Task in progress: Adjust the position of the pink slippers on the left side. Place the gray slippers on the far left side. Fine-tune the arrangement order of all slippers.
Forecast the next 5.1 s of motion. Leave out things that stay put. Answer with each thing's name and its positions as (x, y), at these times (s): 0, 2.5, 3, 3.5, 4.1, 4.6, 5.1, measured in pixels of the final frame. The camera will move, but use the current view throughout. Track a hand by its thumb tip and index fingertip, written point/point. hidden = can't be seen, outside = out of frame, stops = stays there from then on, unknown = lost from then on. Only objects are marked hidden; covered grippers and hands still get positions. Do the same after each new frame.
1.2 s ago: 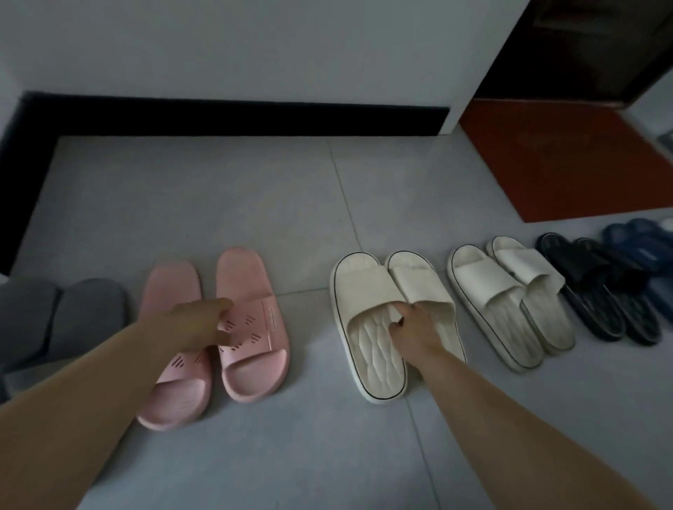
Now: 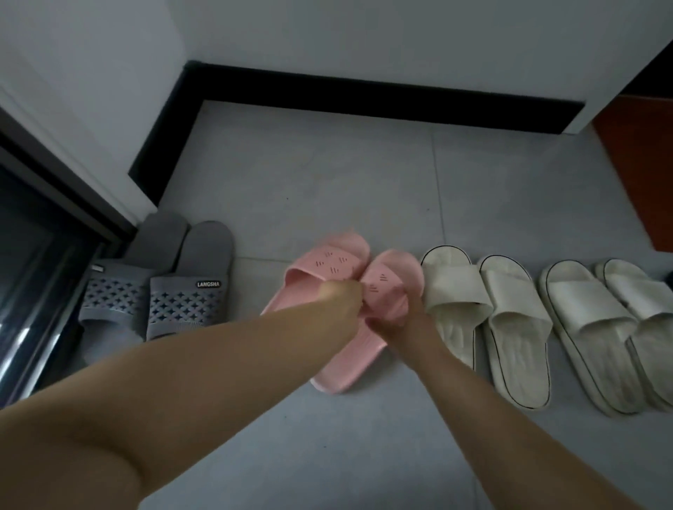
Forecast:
pink slipper (left foot): (316, 276) (317, 317) stops
gray slipper (left foot): (192, 289) (160, 324) (154, 339) (144, 311) (132, 300) (129, 292) (139, 279)
gray slipper (right foot): (128, 286) (242, 298) (231, 321) (224, 318) (212, 306) (196, 306) (203, 282)
left hand: (368, 294)/(366, 280) (207, 251)/(215, 250) (168, 334)/(198, 321) (121, 284)/(107, 285) (91, 291)/(117, 247) (151, 277)/(172, 237) (287, 298)/(296, 260)
right hand: (363, 321)/(396, 285) (251, 324)/(250, 294) (247, 388)/(245, 351) (237, 385)/(235, 356) (226, 359)/(232, 317) (224, 360)/(212, 338) (379, 305)/(376, 265)

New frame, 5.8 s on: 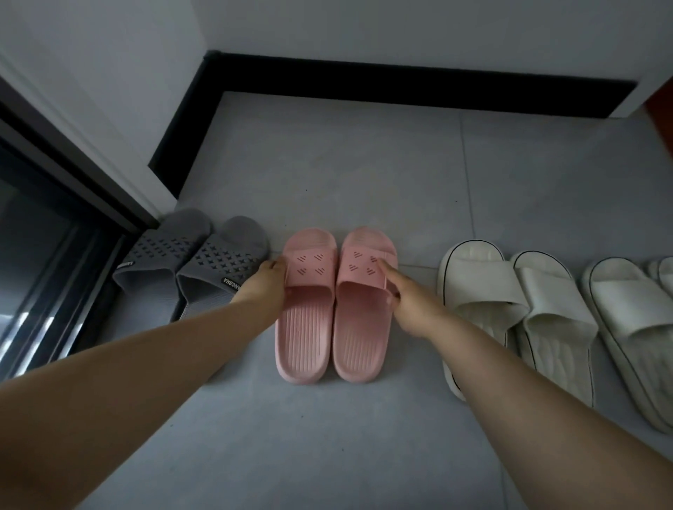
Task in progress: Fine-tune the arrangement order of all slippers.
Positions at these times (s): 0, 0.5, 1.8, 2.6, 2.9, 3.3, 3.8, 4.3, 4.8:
pink slipper (left foot): (306, 305) (346, 274) (346, 274) (346, 274) (346, 274) hidden hidden hidden hidden
white slipper (right foot): (553, 326) (548, 331) (523, 319) stops
worn off-white slipper (left foot): (631, 336) (631, 336) (631, 336) (616, 333) (617, 332) (617, 331) stops
worn off-white slipper (right foot): (663, 279) (663, 279) (663, 279) outside outside outside stops
left hand: (287, 284)/(279, 256) (397, 294)/(406, 248) (573, 296)/(570, 252) (614, 314)/(586, 298) (619, 309)/(592, 292) (627, 331)/(598, 307) outside outside outside
right hand: (386, 292)/(377, 256) (534, 310)/(547, 274) outside outside outside outside outside outside outside

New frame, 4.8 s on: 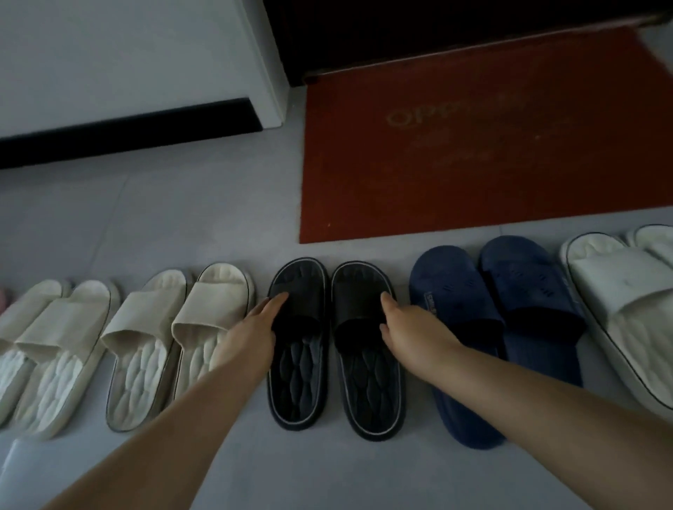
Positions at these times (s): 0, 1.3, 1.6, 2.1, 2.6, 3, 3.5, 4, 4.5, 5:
black slipper (left foot): (298, 342) (288, 312) stops
black slipper (right foot): (367, 349) (355, 337) stops
navy blue slipper (left foot): (460, 342) (446, 343) (451, 345) (438, 328) stops
navy blue slipper (right foot): (533, 315) (519, 337) (523, 336) (516, 322) stops
cream quilted slipper (left foot): (623, 315) (623, 315) (623, 315) (623, 315) (643, 322) (663, 333) outside outside (642, 335) (633, 310)
cream quilted slipper (right foot): (657, 252) (657, 252) (657, 252) (657, 252) outside outside outside outside outside outside
left hand: (265, 324)/(285, 284) (434, 337)/(429, 296) (474, 361)/(458, 299) (573, 349)/(553, 286) (632, 302)/(619, 264) (657, 314)/(630, 262) outside outside (631, 316)/(591, 274) (629, 283)/(582, 260)
right hand: (388, 322)/(381, 284) (503, 345)/(496, 277) (587, 391)/(591, 305) outside outside outside outside outside outside outside

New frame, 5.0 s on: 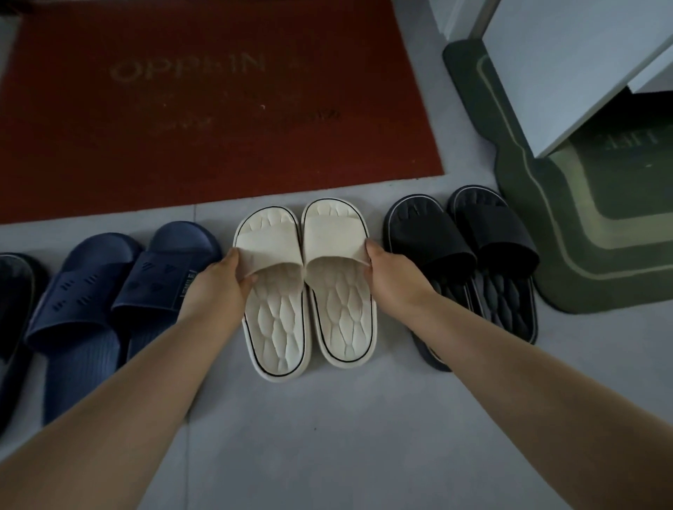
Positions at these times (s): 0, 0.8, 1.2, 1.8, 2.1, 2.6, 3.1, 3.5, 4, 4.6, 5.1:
black slipper (right foot): (15, 326) (15, 326) (15, 326) (15, 326) (15, 326) (15, 326) (15, 326) (15, 326) (10, 353) (13, 323) outside
navy blue slipper (left foot): (84, 326) (84, 326) (84, 326) (84, 326) (84, 326) (93, 345) (111, 322) (108, 320) (109, 304) stops
navy blue slipper (right foot): (163, 300) (163, 300) (163, 300) (163, 300) (163, 300) (163, 300) (178, 315) (188, 303) (171, 297) stops
cream quilted slipper (left foot): (272, 291) (275, 291) (272, 291) (277, 284) (280, 282) (271, 277) stops
black quilted slipper (right foot): (496, 261) (487, 249) stops
left hand: (255, 268)/(234, 243) (298, 268)/(285, 233) (230, 281)/(230, 230) (256, 254)/(262, 231) (253, 287)/(257, 239) (111, 318)/(104, 247) (57, 316)/(63, 256) (51, 335)/(61, 279) outside outside outside
right hand: (369, 261)/(366, 234) (464, 247)/(471, 237) (410, 286)/(417, 272) (370, 258)/(364, 220) (373, 254)/(367, 218) (315, 269)/(310, 230) (189, 304)/(210, 262) (199, 298)/(216, 253) outside/(23, 301) outside/(14, 286) outside

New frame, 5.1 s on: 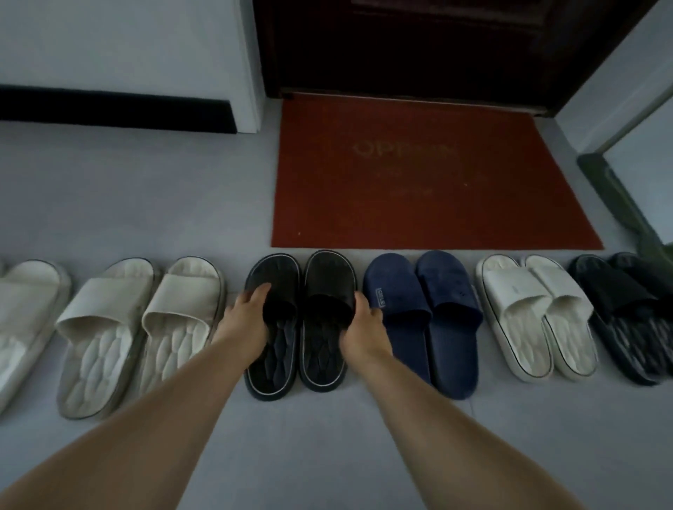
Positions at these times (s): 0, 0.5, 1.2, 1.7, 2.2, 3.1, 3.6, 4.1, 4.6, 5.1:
white slipper (right foot): (23, 326) (23, 326) (23, 326) (23, 326) (24, 342) (38, 329) stops
worn off-white slipper (left foot): (105, 336) (101, 335) (116, 324) (112, 323) (112, 317) stops
worn off-white slipper (right foot): (181, 321) (183, 330) (193, 323) (195, 318) (191, 307) stops
black slipper (left foot): (272, 326) (273, 311) stops
left hand: (257, 323)/(266, 281) (99, 347)/(102, 324) (127, 340)/(135, 302) (85, 344)/(121, 313) outside outside outside outside outside outside
right hand: (349, 329)/(357, 291) (186, 359)/(168, 342) (194, 334)/(196, 301) (183, 321)/(191, 307) (21, 332)/(32, 308) outside outside outside outside outside

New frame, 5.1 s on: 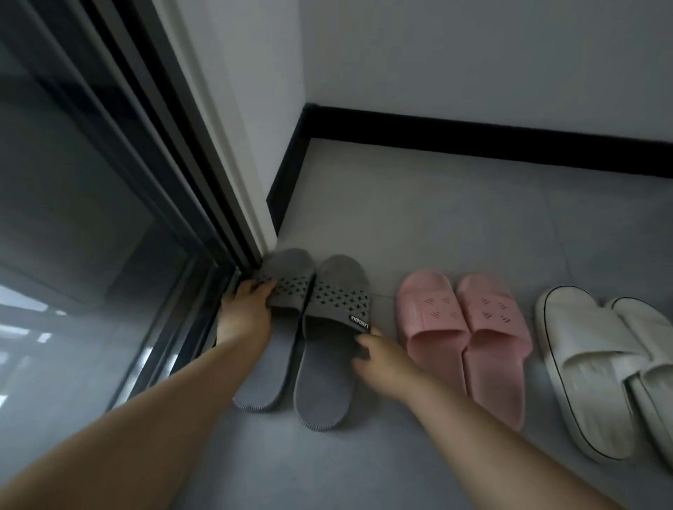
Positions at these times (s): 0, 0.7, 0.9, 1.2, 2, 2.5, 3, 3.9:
pink slipper (left foot): (431, 336) (432, 348) (425, 345) (417, 341) (413, 331) stops
pink slipper (right foot): (495, 347) (491, 352) (486, 352) (481, 349) stops
gray slipper (left foot): (273, 326) (286, 299) (286, 299) (286, 299) (286, 299) (286, 299) hidden hidden
gray slipper (right foot): (332, 339) (333, 308) (333, 308) (333, 308) (333, 308) (333, 308) (333, 308) hidden
white slipper (left foot): (585, 370) (585, 370) (585, 370) (585, 370) (574, 367) (573, 358) stops
white slipper (right foot): (647, 368) (647, 368) (647, 368) (647, 368) (648, 377) (632, 366) stops
left hand: (257, 302)/(269, 274) (430, 350)/(420, 304) (412, 321)/(412, 286) (410, 323)/(403, 287) (508, 352)/(528, 329) (547, 352)/(565, 323) outside outside
right hand: (350, 360)/(351, 341) (508, 337)/(516, 297) (517, 343)/(502, 301) (517, 349)/(502, 304) (632, 363)/(624, 375) outside outside outside

